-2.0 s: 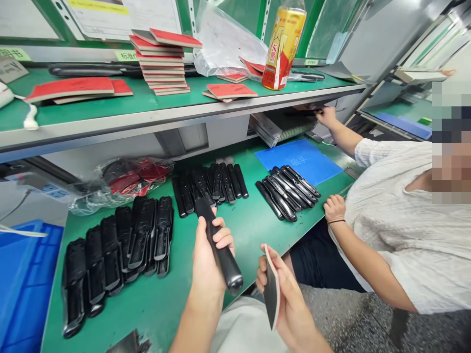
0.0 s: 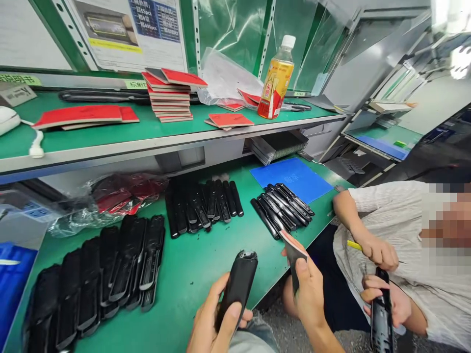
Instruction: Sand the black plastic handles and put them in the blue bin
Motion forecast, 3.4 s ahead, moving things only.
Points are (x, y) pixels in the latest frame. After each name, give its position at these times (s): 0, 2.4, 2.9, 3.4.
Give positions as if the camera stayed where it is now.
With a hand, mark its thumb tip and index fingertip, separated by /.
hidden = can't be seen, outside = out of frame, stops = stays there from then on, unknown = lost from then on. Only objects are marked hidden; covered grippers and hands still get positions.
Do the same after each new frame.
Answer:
red and gray sanding pad: (294, 257) hidden (308, 283) (283, 280)
black plastic handle: hidden (281, 221) (257, 244) (221, 280)

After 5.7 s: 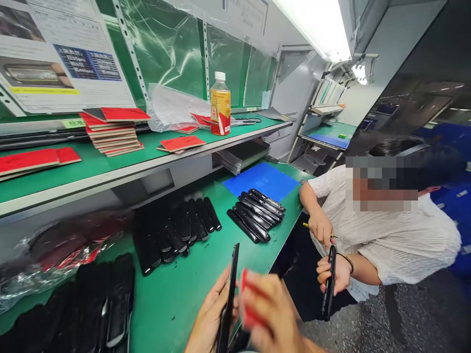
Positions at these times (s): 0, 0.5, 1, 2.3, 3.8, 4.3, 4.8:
red and gray sanding pad: (250, 302) (261, 241) (268, 281) (254, 310) (257, 299) (220, 352) (245, 255)
black plastic handle: (230, 299) (203, 293) (175, 286) (205, 286) (194, 293) (192, 286) (196, 285)
right hand: (254, 313)/(249, 282) (259, 254)/(248, 249) (272, 265)/(255, 259) (254, 298)/(246, 282) (260, 306)/(249, 272) (209, 335)/(204, 317) (249, 266)/(240, 252)

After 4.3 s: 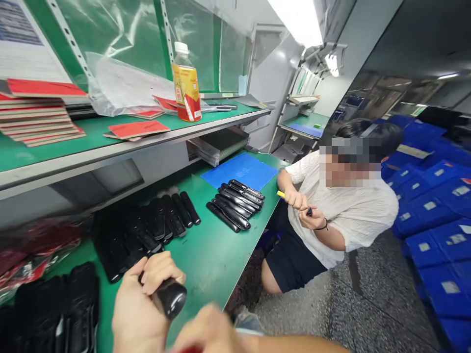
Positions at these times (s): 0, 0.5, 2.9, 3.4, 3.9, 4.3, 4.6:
red and gray sanding pad: (193, 348) (219, 247) (232, 211) (236, 263) (199, 271) (224, 250) (211, 257)
black plastic handle: (160, 287) (166, 286) hidden (190, 310) (193, 316) (175, 325) (188, 322)
right hand: (179, 334)/(174, 317) (225, 257)/(213, 245) (235, 232)/(227, 222) (246, 243)/(224, 238) (204, 281)/(197, 267) (221, 237)/(218, 225) (202, 253)/(209, 217)

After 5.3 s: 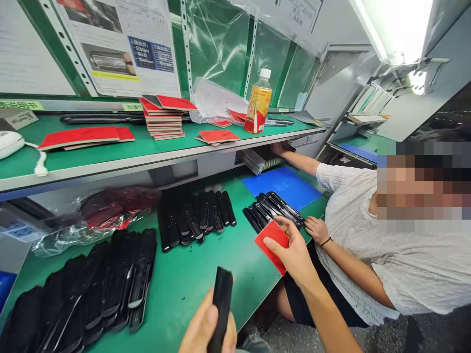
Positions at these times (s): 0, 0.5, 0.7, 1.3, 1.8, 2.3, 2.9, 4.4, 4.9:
red and gray sanding pad: (273, 245) (265, 250) (252, 261) (268, 299) (303, 301) (318, 318) (304, 316) hidden (295, 267)
black plastic handle: (220, 311) (227, 300) (228, 305) (192, 229) (215, 206) hidden hidden hidden hidden
black plastic handle: hidden hidden hidden hidden hidden (259, 226) (245, 274) (253, 317) (235, 295)
left hand: (214, 292)/(233, 277) (228, 276)/(244, 277) (228, 273)/(238, 287) (188, 215)/(192, 213) (223, 202)/(220, 196) (278, 219)/(277, 213) (247, 265)/(243, 250) (257, 273)/(265, 278) (236, 268)/(241, 269)
right hand: (266, 236)/(272, 218) (262, 268)/(255, 243) (249, 279)/(241, 256) (266, 319)/(259, 292) (301, 258)/(306, 239) (457, 192)/(439, 189) (311, 302)/(295, 289) unknown

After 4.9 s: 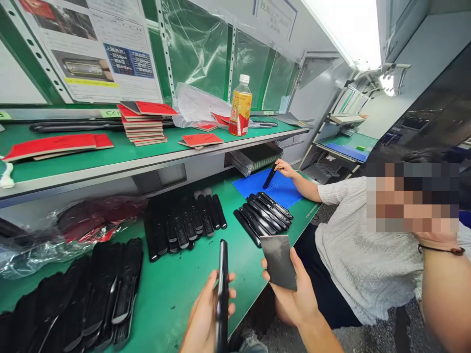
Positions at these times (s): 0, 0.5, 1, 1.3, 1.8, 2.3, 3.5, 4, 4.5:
red and gray sanding pad: (279, 262) (253, 264) (269, 277) (258, 304) (258, 317) (244, 308) (258, 290) (250, 315) (242, 317)
black plastic handle: (222, 296) (239, 301) (189, 277) (205, 272) (207, 273) (209, 273) (202, 273) (221, 263) (214, 266)
left hand: (223, 269)/(229, 271) (244, 298)/(250, 285) (190, 258)/(196, 247) (201, 249)/(198, 255) (203, 250)/(200, 256) (203, 250)/(199, 258) (195, 243)/(206, 241) (219, 240)/(222, 246) (212, 239)/(216, 239)
right hand: (289, 246)/(270, 247) (265, 269)/(259, 256) (274, 270)/(261, 259) (262, 293)/(254, 273) (265, 296)/(253, 279) (246, 297)/(246, 291) (257, 266)/(251, 268) (253, 340)/(243, 305) (228, 347)/(223, 325)

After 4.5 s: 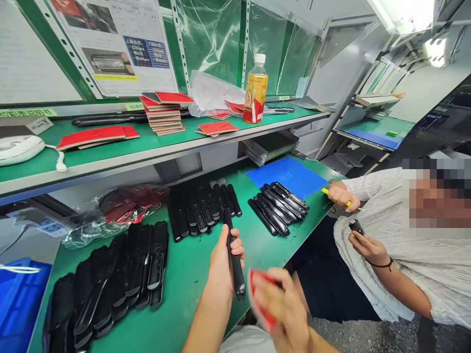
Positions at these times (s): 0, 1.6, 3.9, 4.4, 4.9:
red and gray sanding pad: (261, 297) hidden (278, 275) (289, 282) (321, 294)
black plastic handle: (233, 250) (245, 268) (110, 262) hidden hidden
left hand: (230, 225)/(234, 226) (247, 237)/(245, 227) (136, 249)/(127, 246) (281, 225)/(282, 217) (278, 227)/(289, 223)
right hand: (249, 321)/(243, 302) (313, 262)/(301, 247) (284, 280)/(275, 269) (294, 286)/(282, 275) (321, 292)/(316, 276)

